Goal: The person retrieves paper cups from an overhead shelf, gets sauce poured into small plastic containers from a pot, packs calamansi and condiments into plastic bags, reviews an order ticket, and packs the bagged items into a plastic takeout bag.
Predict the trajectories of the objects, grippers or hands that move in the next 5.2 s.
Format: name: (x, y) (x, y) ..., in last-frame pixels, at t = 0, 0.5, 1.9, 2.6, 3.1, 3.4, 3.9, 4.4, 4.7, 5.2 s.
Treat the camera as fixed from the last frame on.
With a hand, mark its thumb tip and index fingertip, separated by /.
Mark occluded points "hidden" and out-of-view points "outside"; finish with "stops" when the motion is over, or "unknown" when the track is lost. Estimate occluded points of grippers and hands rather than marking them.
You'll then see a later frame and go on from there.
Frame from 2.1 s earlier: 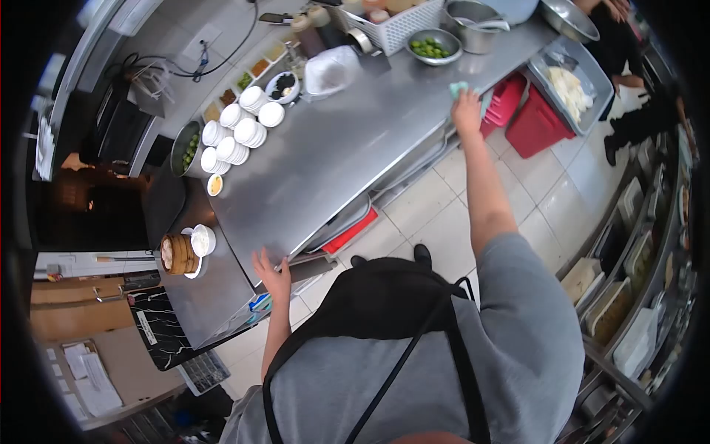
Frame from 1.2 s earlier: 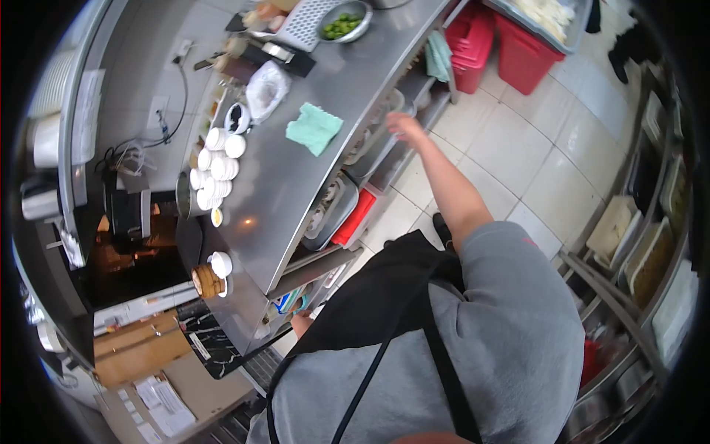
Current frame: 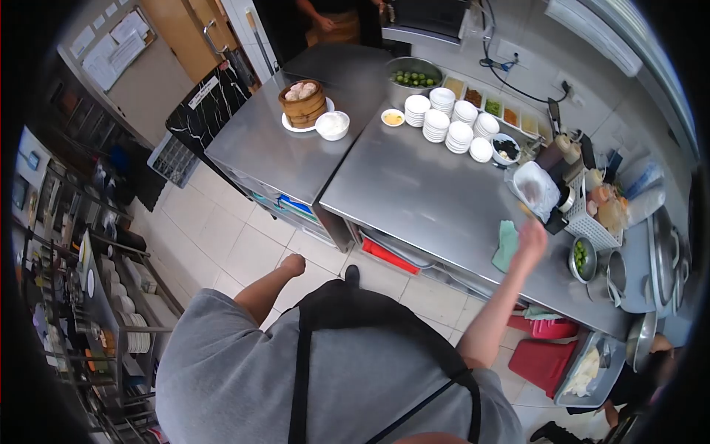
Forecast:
green cleaning cloth: (506, 245) (506, 245) (506, 245) (510, 240) (511, 239) (511, 240) (426, 207) (572, 309) (552, 274) (519, 243)
small wooden clip: (525, 209) (341, 97) (367, 44) (367, 44) (367, 44) (367, 44) hidden hidden hidden hidden
left hand: (299, 268)/(302, 267) (267, 266)/(265, 266) (452, 99)/(456, 92) (519, 23)/(544, 22) unknown
right hand: (535, 225)/(535, 222) (355, 97)/(360, 96) (496, 200)/(499, 206) (509, 248)/(518, 238) (510, 248)/(518, 238) (510, 249)/(519, 239) (427, 233)/(429, 214) (565, 310)/(575, 306) (569, 272)/(572, 269) unknown

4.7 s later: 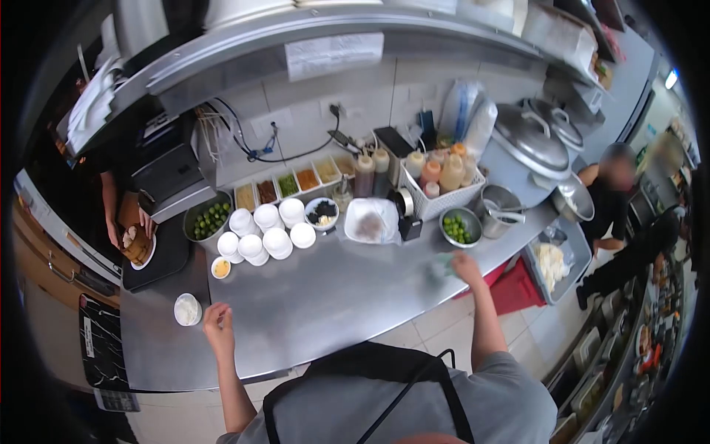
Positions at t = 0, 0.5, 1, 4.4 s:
green cleaning cloth: (444, 268) (394, 275) stops
left hand: (227, 312)/(225, 308) (209, 330)/(207, 326) (330, 287)/(327, 284) unknown
right hand: (454, 259)/(455, 251) (498, 19)/(507, 9) outside unknown

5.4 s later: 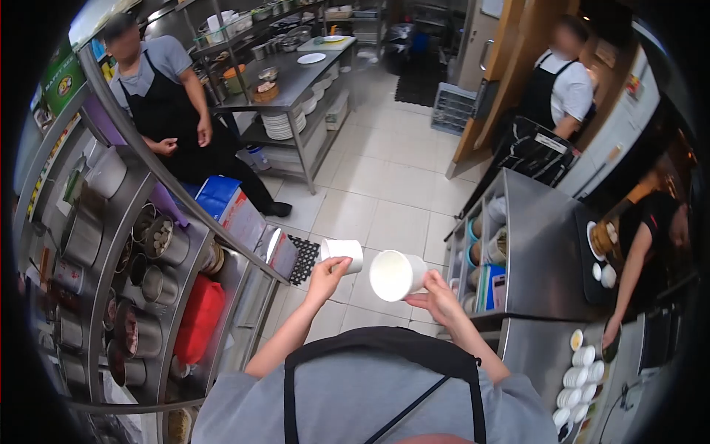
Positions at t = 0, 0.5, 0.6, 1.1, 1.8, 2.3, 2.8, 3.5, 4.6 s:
small white paper cup: (343, 256) (303, 195) (303, 173) (312, 83) (293, 71) (298, 64) stops
large white paper cup: (397, 275) (326, 200) (324, 178) (327, 94) (302, 77) (295, 71) stops
left hand: (344, 265)/(347, 262) (310, 179)/(308, 179) (311, 159)/(310, 155) (321, 82)/(323, 77) (306, 59)/(304, 57) (371, 184)/(373, 185) (352, 252)/(351, 252) (289, 333)/(286, 332) (441, 192)/(441, 201)
right hand: (428, 275)/(423, 277) (368, 193)/(373, 189) (387, 199)/(394, 188) (460, 257)/(465, 256) (430, 261)/(433, 267) (440, 275)/(442, 280) (462, 331)/(463, 333) (439, 325)/(444, 321) (469, 204)/(474, 192)

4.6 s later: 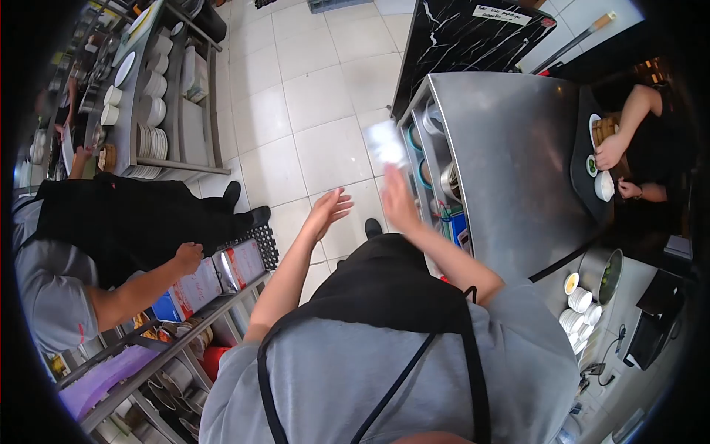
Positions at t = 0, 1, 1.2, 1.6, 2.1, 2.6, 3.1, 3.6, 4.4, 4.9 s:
plastic-wrapped napkin and cutlery packet: (385, 147) (283, 256) (283, 252) (294, 255) (296, 251) (300, 252) (217, 260) (284, 228) (327, 203) (285, 184)
bunch of plastic-wrapped cutlery packets: (434, 119) (429, 121) (433, 119) (424, 131) (414, 140) (352, 178) stops
clear round plastic tub: hidden hidden hidden hidden hidden hidden (388, 176) (388, 176) (362, 198) (295, 170)
left hand: (336, 191)/(344, 192) (273, 251)/(273, 244) (275, 248)/(276, 240) (286, 249)/(290, 241) (285, 245)/(294, 233) (270, 237)/(301, 225) (215, 254)/(217, 248) (282, 214)/(281, 215) (332, 192)/(324, 194) (286, 177)/(283, 178)
right hand: (387, 190)/(387, 169) (426, 127)/(435, 114) (435, 125)/(441, 116) (422, 145)/(421, 138) (414, 166)/(406, 155) (335, 274)/(331, 277) (332, 253)/(334, 235) (389, 207)/(394, 201) (362, 183)/(365, 183) (343, 181)/(332, 171)

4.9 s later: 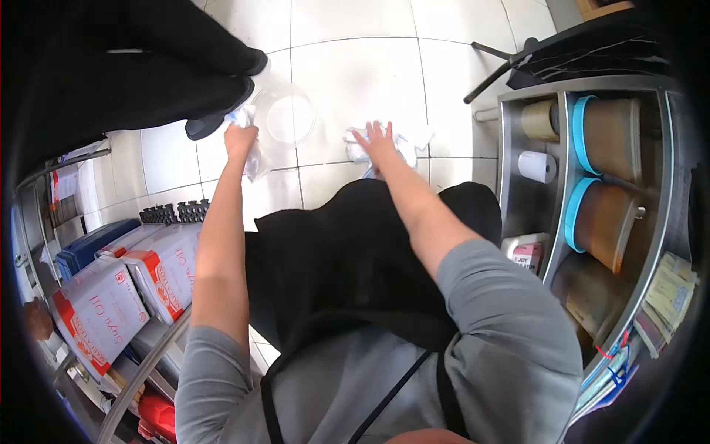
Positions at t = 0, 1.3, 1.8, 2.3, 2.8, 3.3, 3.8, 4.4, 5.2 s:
plastic-wrapped napkin and cutlery packet: (248, 144) (265, 179) (296, 137) (255, 406) hidden hidden hidden outside hidden
bunch of plastic-wrapped cutlery packets: (386, 149) (400, 146) (383, 72) (416, 316) hidden outside hidden hidden hidden
clear round plastic tub: (283, 114) (296, 154) (332, 118) (374, 272) outside outside outside stops
left hand: (253, 130)/(247, 129) (273, 162)/(270, 161) (305, 123)/(294, 123) outside/(272, 385) unknown
right hand: (374, 154)/(356, 129) (406, 135)/(409, 125) (379, 77)/(392, 66) unknown

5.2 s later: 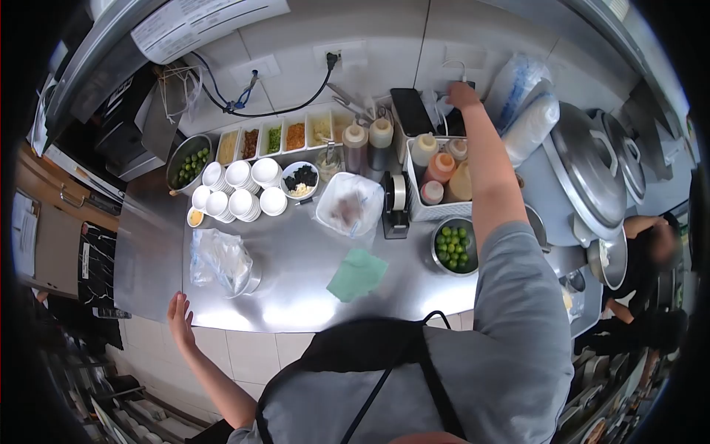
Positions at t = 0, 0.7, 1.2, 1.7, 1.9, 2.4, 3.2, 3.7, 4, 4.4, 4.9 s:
small clear plastic sauce cup with lid: hidden (447, 79) (338, 100) outside outside hidden hidden hidden hidden hidden hidden
left hand: (178, 297)/(178, 293) (189, 291)/(190, 286) (257, 300)/(254, 288) outside outside unknown
right hand: (449, 102)/(450, 92) (455, 90)/(452, 77) (352, 113)/(334, 81) outside outside unknown

